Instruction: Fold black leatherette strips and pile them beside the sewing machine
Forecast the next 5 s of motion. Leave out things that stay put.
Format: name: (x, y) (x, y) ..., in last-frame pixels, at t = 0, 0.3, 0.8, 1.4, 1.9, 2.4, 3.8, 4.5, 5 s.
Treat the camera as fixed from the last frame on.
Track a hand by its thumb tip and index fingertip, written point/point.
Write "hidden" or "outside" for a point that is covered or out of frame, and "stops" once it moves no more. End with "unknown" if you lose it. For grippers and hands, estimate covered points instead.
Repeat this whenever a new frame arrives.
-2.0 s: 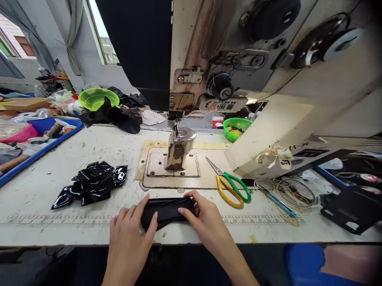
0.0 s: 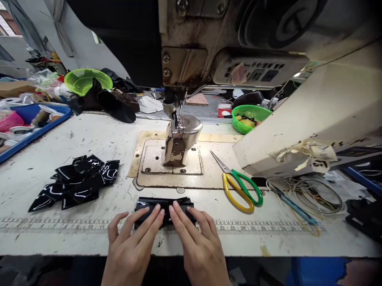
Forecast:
black leatherette strip: (167, 214) (166, 214) (165, 214) (166, 213) (168, 214) (170, 212) (118, 187) stops
left hand: (150, 227)/(164, 212) (148, 226)/(163, 211) (148, 227)/(162, 212) (156, 232)/(168, 210) (155, 230)/(167, 211) (154, 222)/(160, 211) (145, 215)/(153, 200) (150, 223)/(165, 208) (148, 225)/(166, 208)
right hand: (191, 228)/(170, 208) (190, 229)/(169, 209) (188, 230)/(167, 209) (183, 231)/(166, 211) (187, 235)/(168, 212) (196, 230)/(178, 212) (187, 224)/(177, 204) (185, 223)/(168, 210) (188, 223)/(166, 210)

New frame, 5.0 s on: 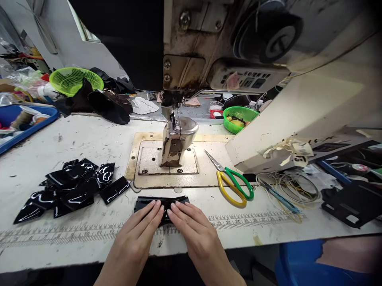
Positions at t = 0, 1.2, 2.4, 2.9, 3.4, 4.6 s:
black leatherette strip: (165, 214) (167, 213) (98, 211) stops
left hand: (148, 227)/(166, 209) (158, 234)/(166, 207) (144, 217)/(150, 207) (157, 221)/(165, 208) (148, 227)/(164, 208) (149, 226)/(167, 207)
right hand: (187, 221)/(166, 210) (181, 230)/(167, 210) (190, 216)/(184, 206) (181, 216)/(172, 204) (194, 217)/(169, 206) (194, 218)/(167, 202)

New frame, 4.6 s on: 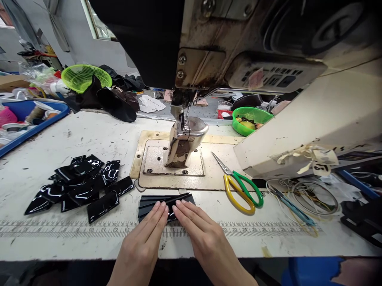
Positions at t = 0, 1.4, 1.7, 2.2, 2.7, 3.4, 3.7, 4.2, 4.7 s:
black leatherette strip: (171, 213) (167, 212) (169, 212) (138, 192) (107, 195) stops
left hand: (152, 227)/(171, 209) (168, 232)/(168, 209) (156, 234)/(163, 210) (126, 220)/(128, 202) (145, 223)/(151, 217) (158, 225)/(171, 208) (157, 225)/(170, 212) (153, 229)/(171, 214) (153, 229)/(171, 214)
right hand: (199, 223)/(172, 205) (184, 227)/(168, 209) (193, 234)/(174, 212) (198, 234)/(182, 216) (193, 213)/(193, 206) (190, 222)/(176, 206) (185, 222)/(171, 207) (194, 223)/(171, 209) (193, 223)/(170, 209)

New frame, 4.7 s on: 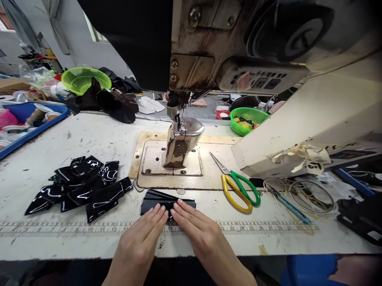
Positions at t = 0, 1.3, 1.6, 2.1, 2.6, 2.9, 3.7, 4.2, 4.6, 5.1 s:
black leatherette strip: (169, 214) (172, 212) (169, 212) (172, 255) outside outside (165, 278) (164, 270) (163, 269) (159, 269)
left hand: (152, 228)/(168, 213) (158, 217)/(162, 207) (160, 220)/(161, 208) (163, 257)/(166, 250) outside/(165, 272) outside/(162, 279) outside/(151, 256) outside/(151, 266) (150, 284)/(149, 269) (131, 284)/(145, 285)
right hand: (190, 221)/(168, 208) (199, 233)/(185, 214) (203, 236)/(184, 219) (184, 261)/(185, 257) (175, 280)/(172, 278) outside outside/(171, 250) outside/(166, 260) (169, 284)/(169, 269) (181, 273)/(165, 280)

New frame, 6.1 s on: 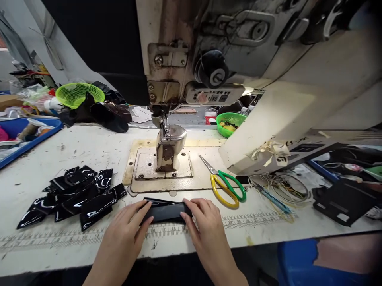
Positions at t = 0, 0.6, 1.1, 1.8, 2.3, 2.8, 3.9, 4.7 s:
black leatherette strip: (167, 212) (166, 221) (163, 231) (162, 229) (163, 229) (162, 230) (162, 228) (150, 240)
left hand: (150, 217)/(152, 201) (149, 227)/(142, 208) (149, 237)/(156, 223) (142, 248)/(160, 230) (142, 249)/(159, 231) (144, 249)/(157, 230) (157, 264)/(163, 234) (116, 268)/(138, 248)
right hand: (188, 210)/(184, 199) (194, 221)/(189, 209) (179, 232)/(169, 226) (181, 238)/(164, 228) (183, 238)/(164, 230) (184, 237)/(164, 229) (173, 263)/(162, 233) (183, 269)/(174, 241)

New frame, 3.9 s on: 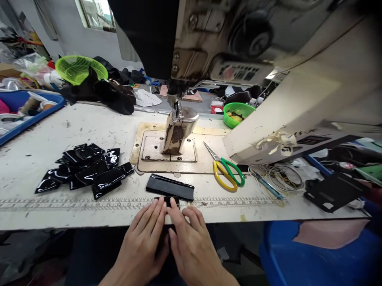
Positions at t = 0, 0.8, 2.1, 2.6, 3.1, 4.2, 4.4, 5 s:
black leatherette strip: (167, 203) (157, 211) (104, 167) stops
black leatherette strip: (170, 188) (170, 188) (167, 208) stops
left hand: (162, 230)/(168, 207) (128, 230)/(148, 215) (151, 212)/(156, 200) (158, 218)/(169, 206) (152, 220)/(169, 208) (152, 220)/(167, 208) (157, 222)/(167, 208) (166, 234)/(169, 208)
right hand: (178, 229)/(168, 206) (185, 235)/(179, 213) (186, 207)/(182, 203) (184, 215)/(171, 205) (184, 214)/(172, 206) (184, 215)/(169, 206) (184, 219)/(168, 206) (177, 227)/(167, 207)

